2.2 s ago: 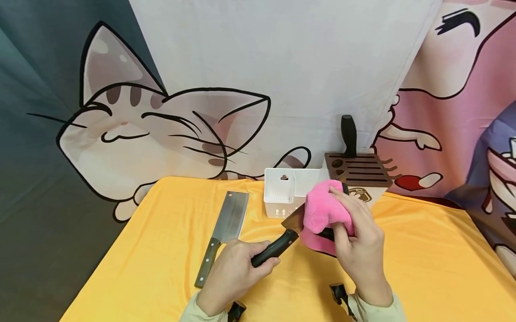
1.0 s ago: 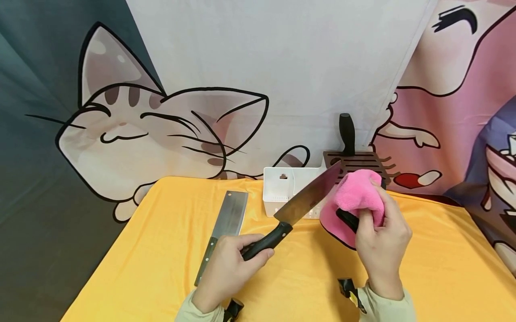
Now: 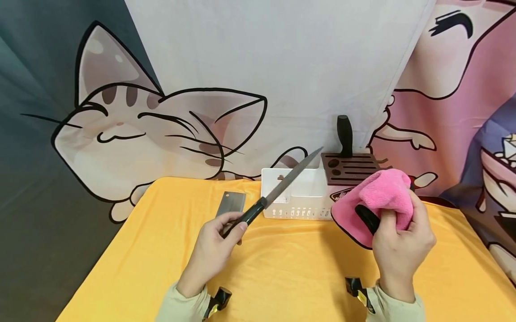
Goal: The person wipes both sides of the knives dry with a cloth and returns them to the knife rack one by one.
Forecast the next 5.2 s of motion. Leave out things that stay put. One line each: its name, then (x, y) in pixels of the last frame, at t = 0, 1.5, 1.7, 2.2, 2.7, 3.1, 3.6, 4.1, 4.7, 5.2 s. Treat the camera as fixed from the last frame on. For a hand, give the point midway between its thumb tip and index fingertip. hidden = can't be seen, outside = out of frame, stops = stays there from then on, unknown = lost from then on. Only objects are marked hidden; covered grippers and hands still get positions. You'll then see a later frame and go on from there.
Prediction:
black-handled chef's knife: (274, 194) (316, 135) (323, 138) (331, 139) (336, 137) (355, 130) (370, 138) (373, 147) (370, 152) (367, 150)
left hand: (246, 221) (283, 121) (294, 117) (308, 113) (321, 99) (353, 88) (379, 99) (384, 120) (379, 131) (355, 123)

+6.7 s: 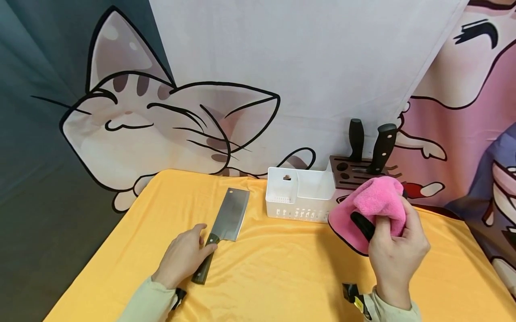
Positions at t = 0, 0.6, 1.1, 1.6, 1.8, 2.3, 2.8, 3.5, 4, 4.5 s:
pink cloth with black trim: (368, 207) (369, 207) (369, 207) (370, 207) (370, 207) (366, 209) (351, 213) (309, 227) (285, 236) (286, 236)
cleaver with olive-green handle: (227, 225) (226, 226) (226, 225) (225, 223) (224, 221) (225, 208) (244, 203) (278, 203) (296, 196) (312, 204)
left hand: (211, 235) (208, 257) (206, 254) (203, 248) (201, 248) (199, 241) (218, 237) (249, 237) (261, 243) (266, 249)
right hand: (392, 203) (392, 203) (392, 202) (394, 203) (394, 203) (386, 203) (368, 203) (320, 226) (294, 236) (294, 232)

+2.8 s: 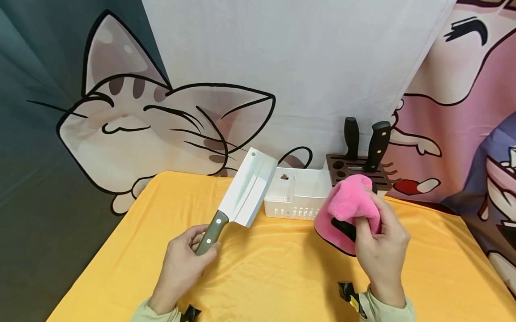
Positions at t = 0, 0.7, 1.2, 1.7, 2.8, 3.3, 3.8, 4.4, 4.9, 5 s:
pink cloth with black trim: (347, 210) (305, 225) (282, 234) (283, 235) (327, 223) (341, 219) (348, 218) (335, 216) (316, 225) (313, 228)
cleaver with olive-green handle: (240, 202) (273, 201) (290, 194) (306, 201) (298, 231) (301, 233) (297, 228) (295, 213) (290, 207) (290, 207)
left hand: (216, 237) (247, 236) (259, 242) (263, 248) (267, 257) (264, 255) (260, 250) (255, 243) stops
right hand: (363, 201) (316, 224) (290, 234) (291, 230) (341, 208) (362, 204) (366, 204) (347, 210) (325, 222) (322, 225)

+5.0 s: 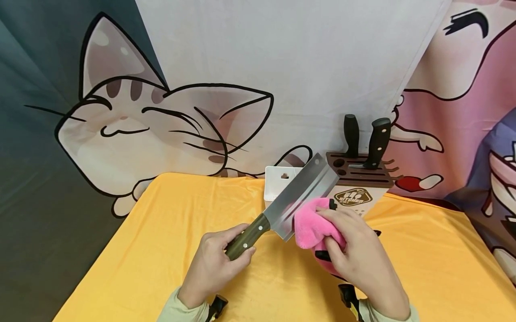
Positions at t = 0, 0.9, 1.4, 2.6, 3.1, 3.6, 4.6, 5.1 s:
pink cloth with black trim: (314, 227) (293, 236) (300, 229) (342, 215) stops
cleaver with olive-green handle: (288, 207) (294, 202) (314, 194) (300, 229) (295, 222) (286, 206) (277, 201) (282, 205)
left hand: (253, 241) (259, 243) (263, 245) (264, 252) (256, 246) (250, 235) (247, 234) (252, 236)
right hand: (322, 225) (300, 234) (307, 220) (361, 200) (366, 201) (363, 203) stops

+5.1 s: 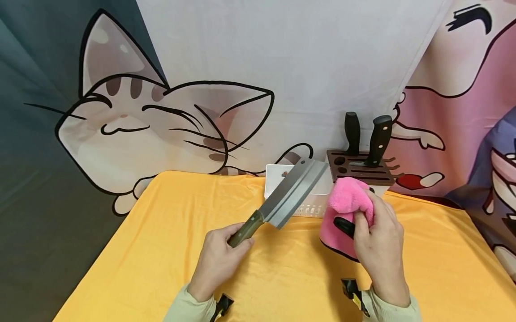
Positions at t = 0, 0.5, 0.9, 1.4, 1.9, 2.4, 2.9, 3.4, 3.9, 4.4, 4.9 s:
pink cloth with black trim: (345, 213) (338, 211) (335, 209) (318, 213) (297, 221) (278, 233) (279, 232) (295, 220) (316, 212) (335, 207) (338, 207)
cleaver with olive-green handle: (283, 203) (290, 208) (283, 206) (285, 209) (281, 200) (292, 192) (301, 192) (317, 185) (286, 219) (292, 218) (289, 209)
left hand: (252, 234) (262, 242) (261, 243) (263, 248) (266, 253) (264, 254) (266, 254) (270, 252) (269, 258) (267, 261) (266, 252)
right hand: (361, 200) (352, 201) (347, 202) (328, 210) (306, 221) (291, 231) (286, 231) (306, 217) (328, 208) (352, 198) (353, 198)

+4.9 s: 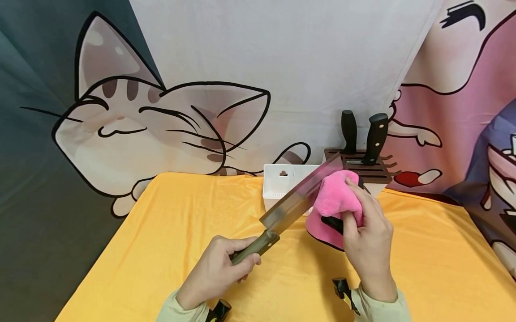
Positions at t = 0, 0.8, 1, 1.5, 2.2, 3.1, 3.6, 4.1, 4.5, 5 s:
pink cloth with black trim: (335, 206) (304, 215) (298, 219) (288, 227) (293, 221) (333, 209) (337, 207) (334, 207) (327, 211) (330, 214)
cleaver with olive-green handle: (286, 208) (278, 197) (277, 197) (279, 197) (273, 219) (291, 223) (291, 216) (287, 208) (286, 201) (282, 194)
left hand: (263, 252) (260, 248) (260, 248) (261, 253) (268, 255) (269, 263) (268, 260) (265, 250) (259, 239) (246, 224)
right hand: (350, 196) (315, 213) (309, 221) (297, 226) (306, 218) (347, 196) (354, 191) (347, 194) (336, 200) (340, 204)

